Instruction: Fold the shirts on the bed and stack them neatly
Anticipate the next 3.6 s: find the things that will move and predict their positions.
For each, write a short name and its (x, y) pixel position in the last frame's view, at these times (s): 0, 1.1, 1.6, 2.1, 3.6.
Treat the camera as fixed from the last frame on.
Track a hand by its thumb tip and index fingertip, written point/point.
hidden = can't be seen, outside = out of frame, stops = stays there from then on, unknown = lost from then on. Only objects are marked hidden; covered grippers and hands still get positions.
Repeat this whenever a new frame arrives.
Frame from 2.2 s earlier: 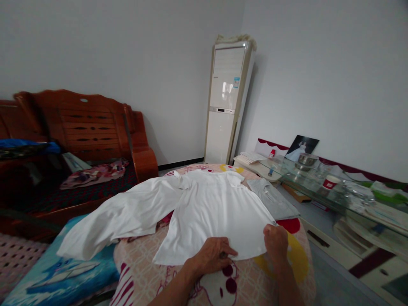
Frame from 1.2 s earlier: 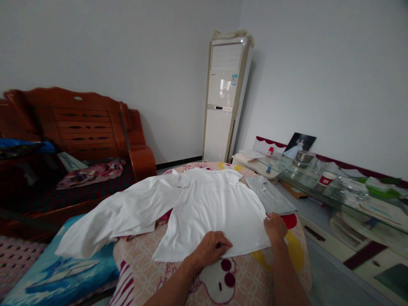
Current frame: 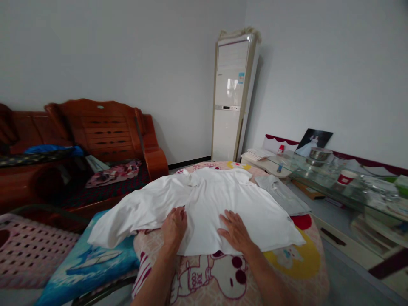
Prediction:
white short-sleeved T-shirt: (228, 207) (234, 209) (236, 209) (235, 210) (241, 208)
left hand: (184, 213)/(184, 210) (199, 218)/(200, 224) (197, 191)/(197, 184) (190, 183)/(191, 178) (214, 187)/(219, 180)
right hand: (219, 232)/(220, 217) (208, 229)/(205, 220) (214, 232)/(208, 219) (211, 232)/(204, 224) (234, 234)/(229, 224)

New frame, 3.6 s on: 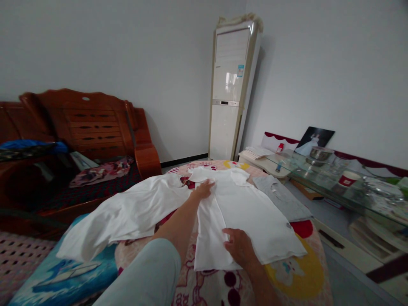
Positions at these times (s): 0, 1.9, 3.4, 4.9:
white short-sleeved T-shirt: (237, 213) (227, 216) (227, 215) (219, 214)
left hand: (209, 189)/(214, 181) (195, 189)/(196, 183) (228, 268)/(231, 239) (243, 186)/(241, 180)
right hand: (229, 244)/(223, 231) (175, 279)/(179, 275) (233, 236)/(231, 241) (280, 228)/(277, 228)

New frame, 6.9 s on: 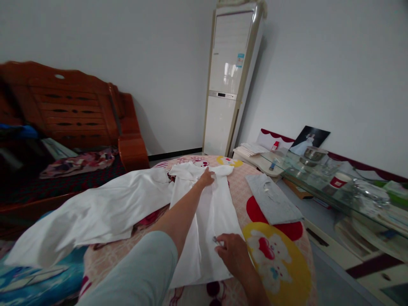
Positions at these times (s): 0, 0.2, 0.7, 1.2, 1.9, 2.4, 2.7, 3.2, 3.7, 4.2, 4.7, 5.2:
white short-sleeved T-shirt: (207, 217) (204, 220) (204, 217) (202, 217) (201, 217) (200, 216) (203, 219) (202, 218) (203, 219) (203, 220) (199, 223) (201, 217)
left hand: (213, 179)/(216, 173) (213, 183)/(216, 178) (214, 271)/(230, 268) (220, 273)/(227, 274) (224, 279)/(232, 279) (222, 266)/(227, 266) (172, 223)/(170, 228) (172, 245)/(163, 251) (170, 254)/(163, 255) (158, 254)/(152, 255) (172, 247)/(175, 240) (204, 257)/(210, 242)
right hand: (220, 245)/(217, 243) (238, 225)/(239, 240) (249, 228)/(246, 230) (249, 228)/(246, 232) (245, 237)/(241, 230) (224, 237)/(223, 223) (245, 232)/(244, 230) (242, 235)/(244, 238) (198, 257)/(204, 262) (192, 262)/(197, 266) (226, 239)/(229, 252) (253, 244)/(252, 251)

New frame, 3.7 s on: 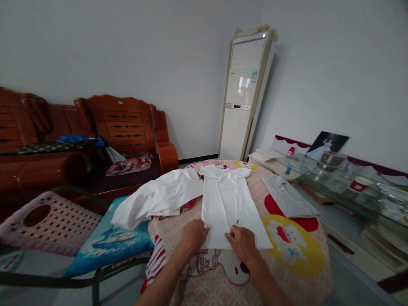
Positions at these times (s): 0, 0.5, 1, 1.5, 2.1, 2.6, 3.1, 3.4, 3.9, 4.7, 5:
left hand: (207, 228)/(201, 229) (198, 227)/(193, 229) (209, 222)/(209, 219) (232, 232)/(235, 223) (243, 230)/(244, 217) (244, 235)/(248, 228) (246, 235)/(250, 227) (244, 238)/(250, 234) (249, 243)/(253, 229) (250, 245)/(254, 236) (248, 235)/(251, 230)
right hand: (227, 233)/(232, 237) (223, 236)/(227, 240) (249, 219)/(251, 230) (271, 228)/(270, 234) (266, 231)/(268, 237) (270, 230)/(270, 236) (267, 228)/(268, 233) (268, 229)/(269, 233) (246, 210)/(245, 203) (244, 214)/(243, 206) (247, 217)/(244, 211)

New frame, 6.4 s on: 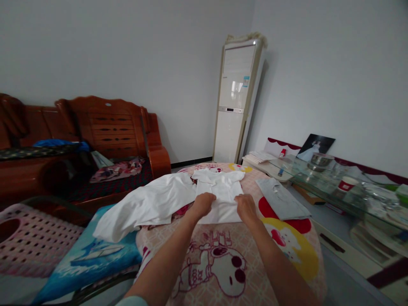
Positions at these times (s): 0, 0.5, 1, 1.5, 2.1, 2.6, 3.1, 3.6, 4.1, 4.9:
white short-sleeved T-shirt: (220, 196) (222, 195) (221, 195) (220, 195) (227, 209) (228, 218) (227, 215) (226, 212) (226, 213) (228, 216)
left hand: (208, 202)/(215, 200) (198, 207)/(200, 201) (198, 210)/(198, 200) (204, 222)/(214, 211) (208, 233)/(219, 233) (205, 193)/(208, 190) (203, 185)/(201, 185) (206, 179)/(205, 183) (217, 182)/(216, 185) (203, 181)/(206, 177)
right hand: (239, 201)/(234, 202) (252, 210)/(249, 206) (249, 211)/(247, 206) (244, 217)/(238, 214) (258, 232)/(255, 236) (242, 213)/(236, 213) (222, 200)/(217, 193) (220, 200)/(217, 194) (223, 199)/(222, 200) (219, 205)/(219, 202)

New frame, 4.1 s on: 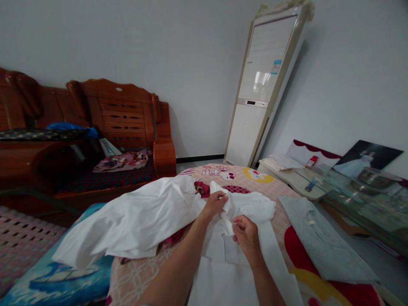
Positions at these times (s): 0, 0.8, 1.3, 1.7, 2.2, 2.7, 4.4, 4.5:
left hand: (228, 197)/(227, 200) (210, 190)/(214, 185) (214, 188)/(217, 189) (210, 182)/(214, 178) (209, 197)/(209, 195) stops
right hand: (234, 225)/(233, 225) (229, 229)/(228, 223) (230, 230)/(228, 223) (232, 228)/(229, 224) (233, 226)/(232, 231) (236, 228)/(234, 232) (217, 190)/(217, 197) (219, 191)/(218, 193)

